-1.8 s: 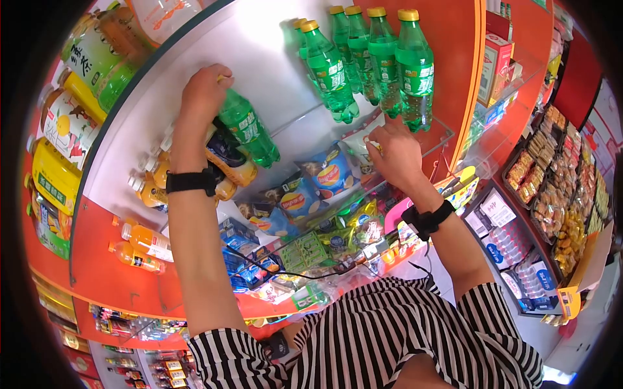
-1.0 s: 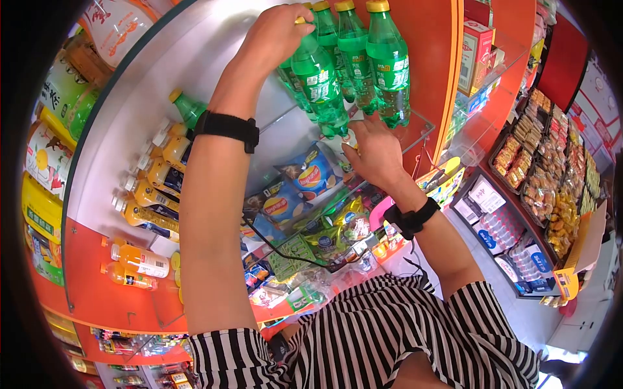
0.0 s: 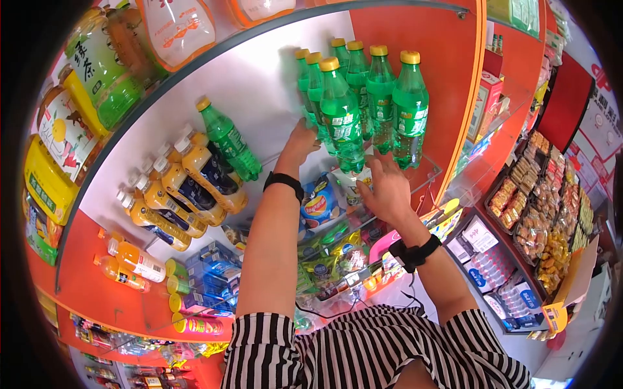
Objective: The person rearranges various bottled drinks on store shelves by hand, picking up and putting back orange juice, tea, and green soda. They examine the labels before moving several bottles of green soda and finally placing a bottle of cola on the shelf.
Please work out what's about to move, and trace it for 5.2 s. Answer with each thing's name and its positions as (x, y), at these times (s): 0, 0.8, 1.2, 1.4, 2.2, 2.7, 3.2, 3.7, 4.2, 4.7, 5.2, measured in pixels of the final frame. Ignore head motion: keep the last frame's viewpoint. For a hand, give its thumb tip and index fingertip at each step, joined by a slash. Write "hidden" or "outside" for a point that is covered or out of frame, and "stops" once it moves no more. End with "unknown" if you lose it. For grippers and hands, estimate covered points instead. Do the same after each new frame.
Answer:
green Sprite bottle with yellow cap: (229, 139) (229, 139) (229, 139) (229, 139) (232, 148) (236, 144) (301, 163) (380, 141) (381, 136) (372, 126) (367, 125)
left hand: (319, 127)/(308, 118) (332, 119)/(335, 121) (333, 120)/(337, 124) (332, 133)/(335, 139) (213, 89)/(207, 86) (225, 106)/(220, 97) (288, 91)/(269, 85) (392, 80)/(354, 67) (383, 84)/(365, 64) (360, 80)/(353, 60) (354, 160)/(349, 149)
right hand: (362, 183)/(371, 157) (360, 180)/(370, 150) (360, 181)/(372, 149) (360, 181)/(371, 150) (360, 182)/(371, 155) (361, 182)/(372, 155) (368, 183)/(376, 167) (368, 184)/(394, 148) (377, 182)/(381, 153) (368, 178)/(392, 145) (362, 179)/(384, 147)

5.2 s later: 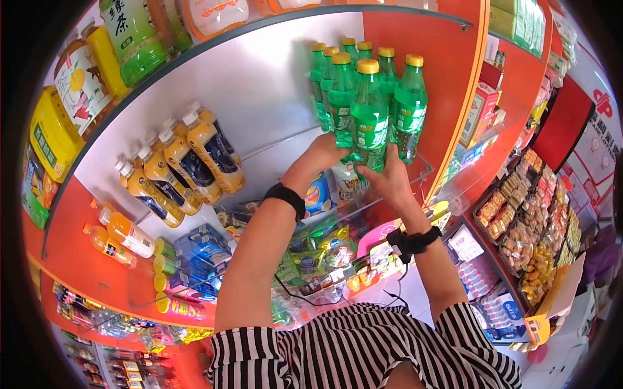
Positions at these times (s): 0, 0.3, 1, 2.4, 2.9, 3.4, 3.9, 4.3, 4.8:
green Sprite bottle with yellow cap: (342, 105) (349, 102) (355, 101) hidden hidden hidden hidden hidden hidden
green Sprite bottle with yellow cap: (370, 118) (372, 117) (379, 115) (383, 124) stops
left hand: (353, 151)/(349, 141) (353, 150)/(345, 148) (342, 129)/(337, 130) (147, 276)/(145, 263) (144, 295)/(140, 288) (139, 282)/(136, 275) (146, 276)/(141, 269) (148, 275)/(143, 269) (152, 273)/(150, 268)
right hand: (359, 169)/(382, 141) (359, 167)/(383, 144) (361, 163)/(385, 140) (202, 272)/(187, 254) (214, 281)/(185, 263) (212, 272)/(184, 262) (206, 270)/(188, 258) (204, 290)/(190, 261) outside

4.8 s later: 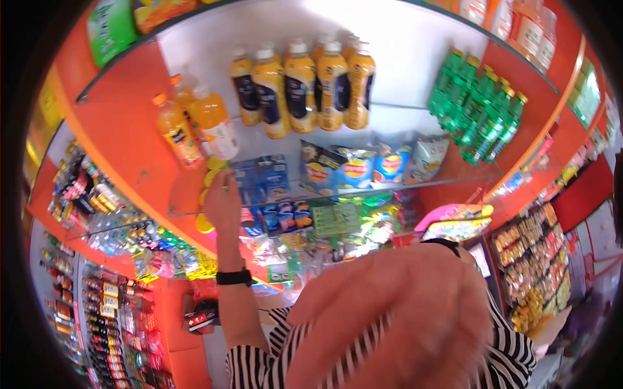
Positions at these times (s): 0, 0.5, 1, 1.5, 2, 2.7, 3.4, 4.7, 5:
yellow milk tea bottle with dark label: (270, 93) (270, 93) (270, 93) (270, 93) (270, 93) (270, 93) (271, 91) (259, 111) (236, 125)
left hand: (231, 177)/(227, 171) (230, 175)/(228, 169) (233, 176)/(231, 170) (234, 177)/(232, 171) (246, 180)/(244, 171) (273, 143)/(260, 125) (285, 127)/(268, 107) (267, 132)/(244, 119) (247, 144)/(226, 132)
right hand: (395, 360)/(339, 367) (454, 388)/outside (424, 368)/(391, 386) (382, 386)/outside (275, 191)/(255, 192) (362, 79)/(363, 75) (354, 106)/(360, 94) (352, 108)/(356, 96) (351, 112)/(354, 100)

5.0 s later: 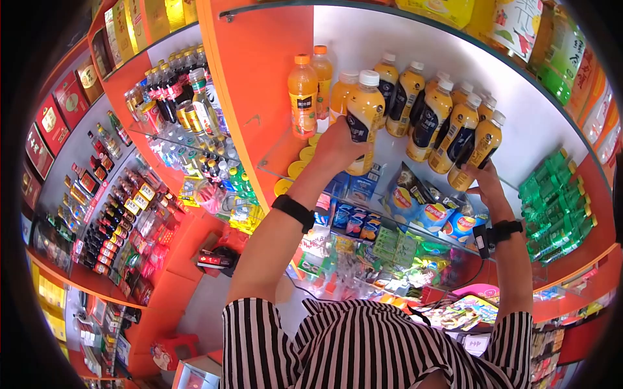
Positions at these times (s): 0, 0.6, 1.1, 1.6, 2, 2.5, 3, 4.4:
yellow milk tea bottle with dark label: (362, 123) (358, 123) (346, 120) (347, 118) stops
yellow milk tea bottle with dark label: (479, 151) (432, 147) (385, 114) (379, 108) stops
yellow milk tea bottle with dark label: (386, 88) (386, 88) (386, 88) (386, 88) (378, 80) (370, 71) (362, 67) (359, 67)
yellow milk tea bottle with dark label: (429, 122) (429, 122) (429, 122) (429, 122) hidden hidden hidden (406, 108)
left hand: (370, 146)/(353, 124) (365, 145)/(344, 125) (354, 142)/(332, 115) (352, 155)/(331, 130) (355, 159)/(333, 137) (353, 160)/(330, 136) (354, 161)/(329, 141) (355, 160)/(335, 138)
right hand: (464, 165)/(470, 155) (416, 173)/(422, 151) (371, 137)/(382, 122) (400, 83)/(404, 79) (389, 71)/(389, 61) (368, 59)/(371, 53) (381, 51)/(374, 42) (411, 74)/(422, 72)

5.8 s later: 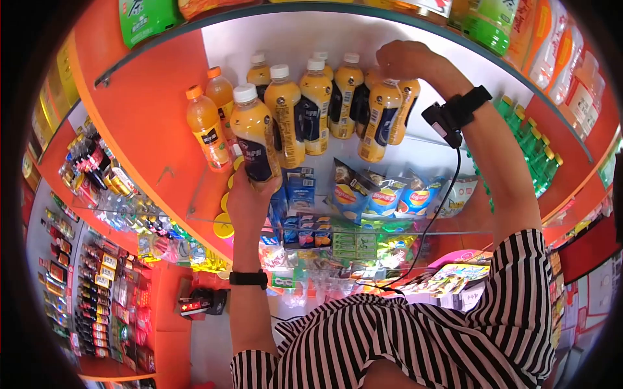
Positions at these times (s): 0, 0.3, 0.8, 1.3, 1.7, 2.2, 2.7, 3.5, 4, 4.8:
yellow milk tea bottle with dark label: (254, 136) (255, 138) (253, 137) (253, 136) (253, 138) (254, 137) (254, 138) (254, 138) (259, 141) (267, 143)
yellow milk tea bottle with dark label: (381, 117) (380, 119) (343, 120) (329, 125) stops
right hand: (381, 74)/(388, 68) (376, 80)/(381, 74) (341, 80)/(352, 74) (327, 79)/(339, 79) (329, 83)/(341, 77) (343, 114)/(347, 98) (329, 160)/(331, 139) (337, 176)/(336, 152) (328, 132)/(340, 114) (325, 185)/(342, 167)

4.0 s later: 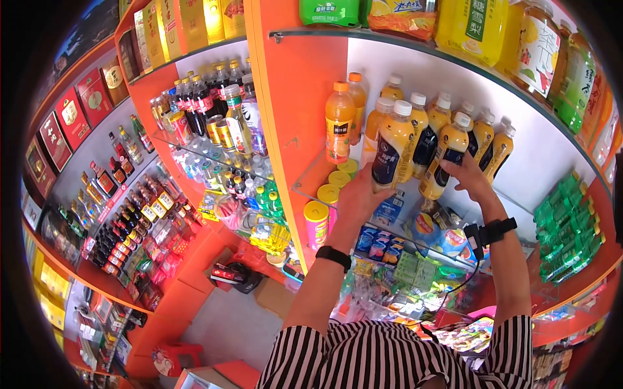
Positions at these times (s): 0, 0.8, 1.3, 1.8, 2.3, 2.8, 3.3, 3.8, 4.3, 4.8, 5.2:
left hand: (392, 194)/(374, 166) (388, 189)/(376, 155) (385, 189)/(373, 158) (391, 190)/(370, 165) (383, 195)/(370, 179) (386, 193)/(369, 180) (382, 197)/(369, 177) (362, 196)/(354, 182) (268, 176)/(270, 169) (278, 180)/(275, 174) (261, 166)/(252, 162)
right hand: (443, 161)/(451, 151) (425, 205)/(440, 195) (406, 238)/(420, 225) (415, 236)/(415, 213) (388, 233)/(377, 212) (387, 226)/(376, 209) (387, 228)/(378, 204) (358, 231)/(350, 210) (309, 203)/(305, 186) (306, 204)/(297, 181) (304, 206)/(295, 180)

